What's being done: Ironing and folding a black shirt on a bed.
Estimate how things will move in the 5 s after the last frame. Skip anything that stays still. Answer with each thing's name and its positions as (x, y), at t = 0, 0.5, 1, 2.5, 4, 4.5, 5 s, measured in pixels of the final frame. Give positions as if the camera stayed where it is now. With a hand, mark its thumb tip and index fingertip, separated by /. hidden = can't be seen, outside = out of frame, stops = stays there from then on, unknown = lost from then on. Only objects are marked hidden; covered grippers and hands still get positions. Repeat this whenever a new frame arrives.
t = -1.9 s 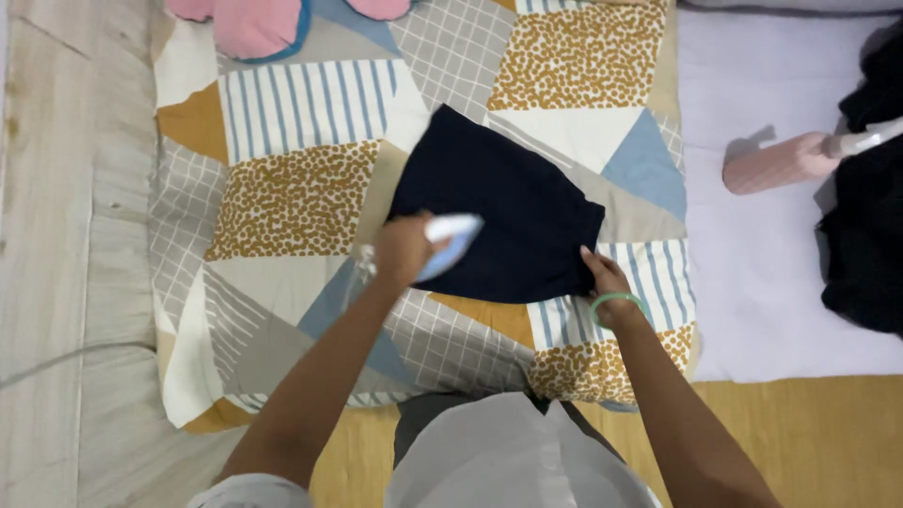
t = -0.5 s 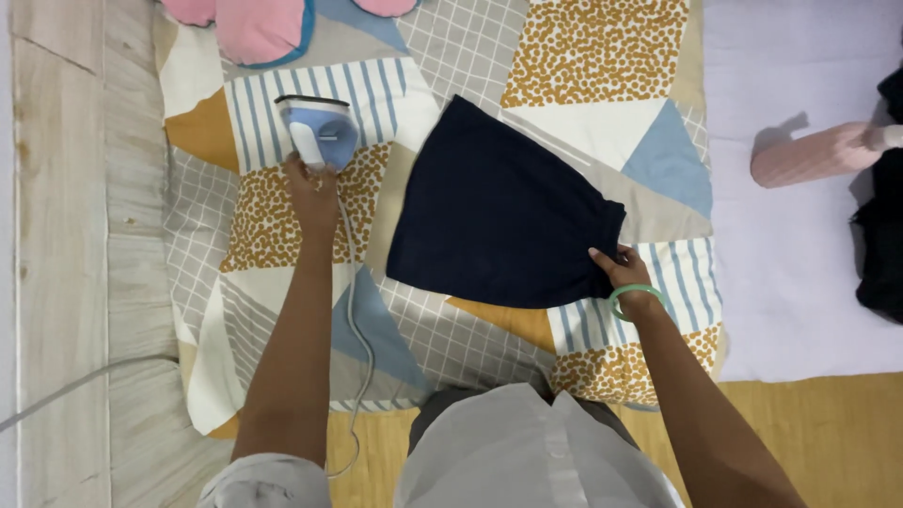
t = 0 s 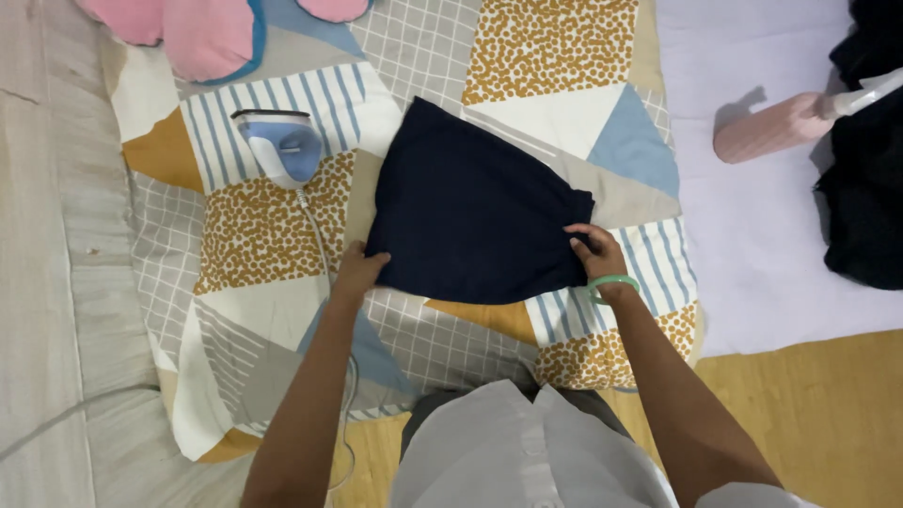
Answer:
small navy garment: (473, 212) (493, 185) (502, 184) (545, 228) (545, 228) (545, 228) (524, 214)
pink spray bottle: (780, 126) (780, 126) (780, 126) (672, 193) (754, 204) (776, 195) (776, 195)
left hand: (387, 255)/(370, 249) (412, 158)/(392, 154) (422, 166)/(434, 156) (721, 209)/(733, 143) (611, 240)/(611, 213) (477, 256)/(478, 245) (410, 262)/(414, 248)
right hand: (572, 243)/(573, 229) (580, 226)/(572, 224) (564, 266)/(568, 240) (682, 189)/(695, 192) (729, 207)/(797, 193) (658, 224)/(676, 228) (567, 300)/(563, 268)

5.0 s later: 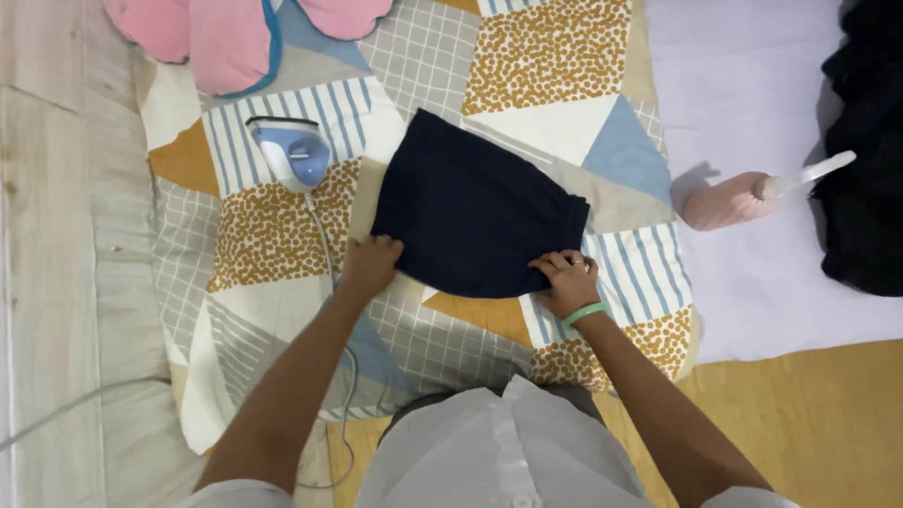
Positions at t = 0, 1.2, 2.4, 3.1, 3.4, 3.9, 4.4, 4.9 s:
small navy garment: (473, 209) (429, 174) (537, 76) (567, 52) (566, 66) outside outside outside
left hand: (388, 262)/(393, 249) (401, 194)/(382, 164) (517, 87)/(521, 76) (536, 68)/(522, 91) (533, 61)/(500, 79) outside (418, 10)/outside (559, 73)/(577, 70)
right hand: (537, 297)/(533, 267) (457, 218)/(480, 209) (578, 108)/(573, 116) (629, 52)/(619, 72) (608, 51)/(606, 70) outside (478, 25)/outside (686, 126)/(695, 103)

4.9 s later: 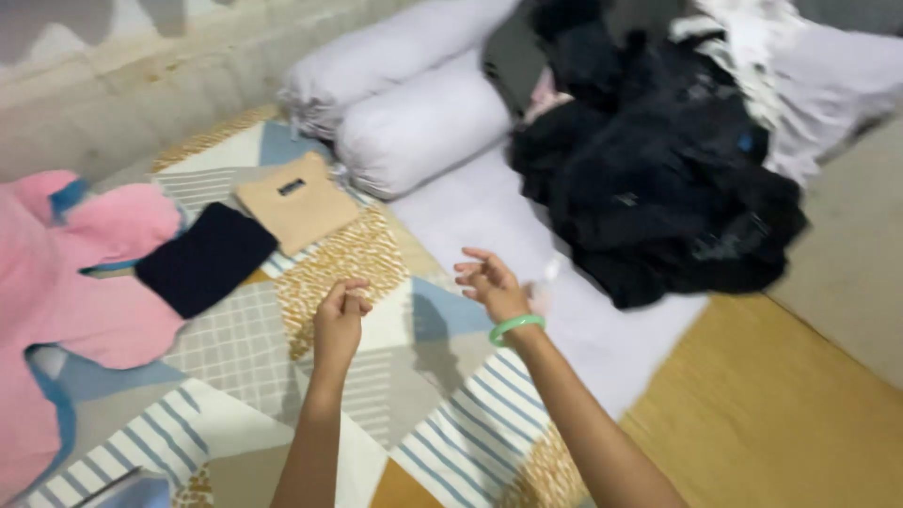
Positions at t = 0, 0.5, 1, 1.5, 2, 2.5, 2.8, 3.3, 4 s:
black T-shirt: hidden (674, 189) (657, 206) (664, 242) (697, 134) (363, 313) (413, 399) (424, 410) (428, 414)
left hand: (352, 297)/(365, 285) (570, 201)/(585, 195) (618, 202)/(626, 199) (627, 231)/(609, 228) (657, 58)/(658, 29) (295, 353)/(259, 328) (396, 468)/(366, 448) outside (409, 457)/(353, 439)
right hand: (470, 274)/(467, 253) (682, 212)/(682, 196) (687, 198)/(686, 191) (690, 250)/(686, 242) unknown

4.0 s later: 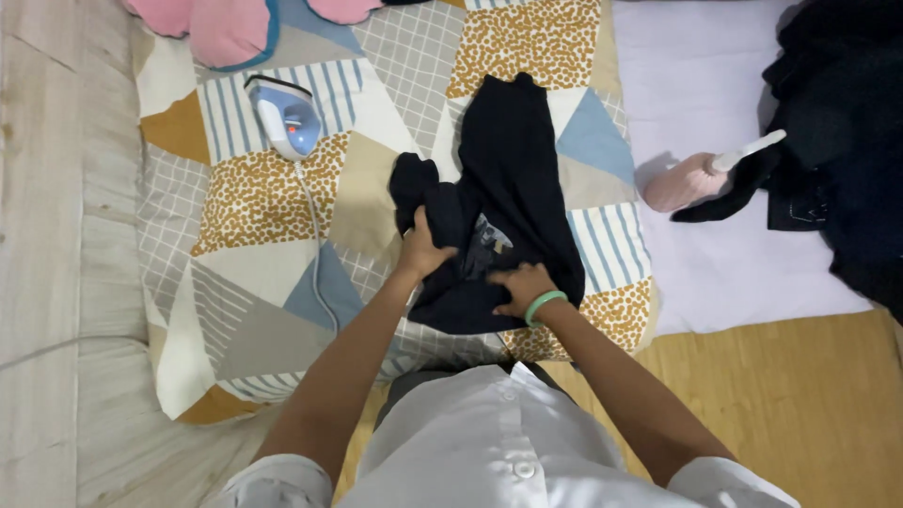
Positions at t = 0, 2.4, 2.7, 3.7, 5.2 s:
blue and white iron: (285, 117) (285, 117) (285, 117) (285, 117) (217, 117)
black T-shirt: (494, 226) (475, 99) (462, 113) (449, 152) (443, 157)
left hand: (454, 249)/(421, 205) outside (509, 186)/(504, 182) (473, 280)/(452, 289) (236, 144)/(225, 145)
right hand: (498, 316)/(491, 283) (609, 170)/(591, 175) (579, 219)/(580, 229) (544, 288)/(551, 293) (535, 296)/(541, 296)

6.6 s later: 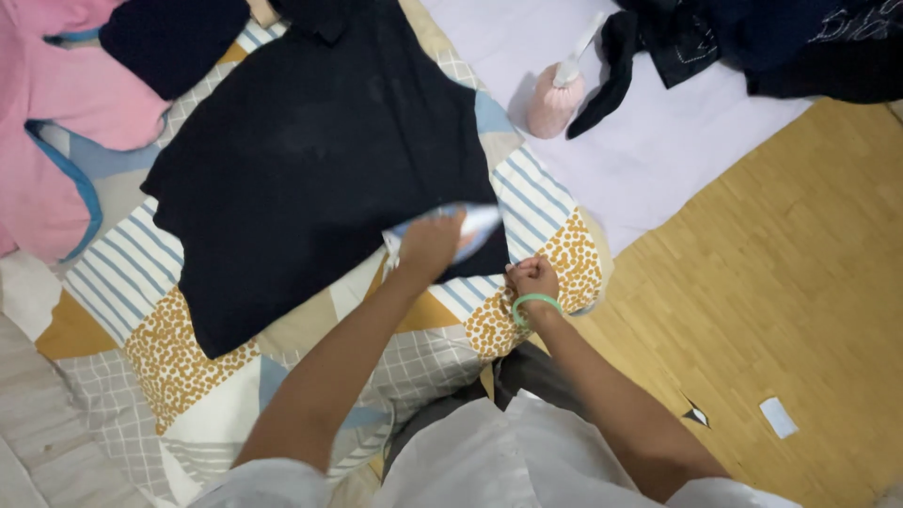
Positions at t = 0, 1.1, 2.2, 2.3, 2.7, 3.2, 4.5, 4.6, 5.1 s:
blue and white iron: (449, 234) (443, 269) (89, 315) (90, 313) (81, 298) stops
black T-shirt: (332, 169) (332, 169) (316, 171) (321, 174) (326, 173) (377, 234) (366, 220) (356, 205) (336, 187)
left hand: (474, 238)/(460, 220) (473, 265)/(457, 250) (116, 325)/(95, 334) (122, 323)/(95, 332) (213, 309)/(193, 320) (304, 399)/(295, 399) (164, 232)/(154, 224) (135, 217)/(129, 210) (220, 241)/(184, 230)
right hand: (508, 264)/(521, 266) (551, 240)/(551, 236) (505, 252)/(505, 258) (506, 248)/(506, 258) (515, 240)/(513, 250) (600, 257)/(603, 265) (385, 20)/(391, 18) outside (412, 49)/(430, 44)

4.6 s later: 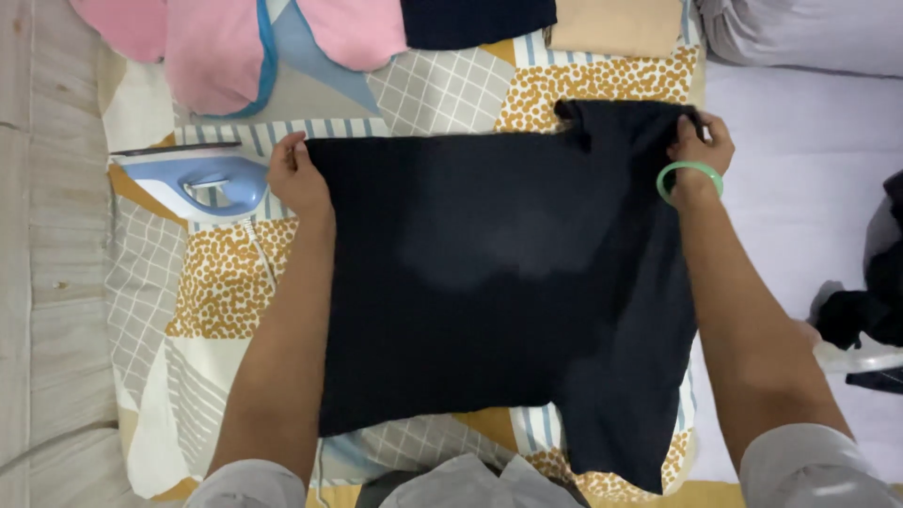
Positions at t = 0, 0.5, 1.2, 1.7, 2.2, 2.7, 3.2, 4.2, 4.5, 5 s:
blue and white iron: (198, 182) (198, 182) (198, 182) (198, 182) (198, 182) (233, 137) (582, 276) (680, 269) (669, 148) (682, 249)
black T-shirt: (508, 275) (505, 249) (520, 236) (520, 236) (520, 236) (520, 236) (520, 236) (546, 212) stops
left hand: (305, 141)/(305, 131) (368, 223)/(343, 189) (323, 297)/(290, 284) (342, 339)/(313, 331) (309, 336)/(274, 318) (243, 149)/(217, 142) (598, 283)/(598, 251) (685, 278)/(687, 254) (706, 141)/(683, 122) (692, 261)/(689, 239)
right hand: (680, 116)/(687, 115) (669, 181)/(681, 181) (718, 211)/(713, 211) (697, 268)/(731, 258) (595, 397)/(598, 354) (619, 383)/(633, 361) (692, 335)/(700, 340) (703, 341)/(689, 341) (702, 341)/(691, 341) (710, 345)/(696, 343)

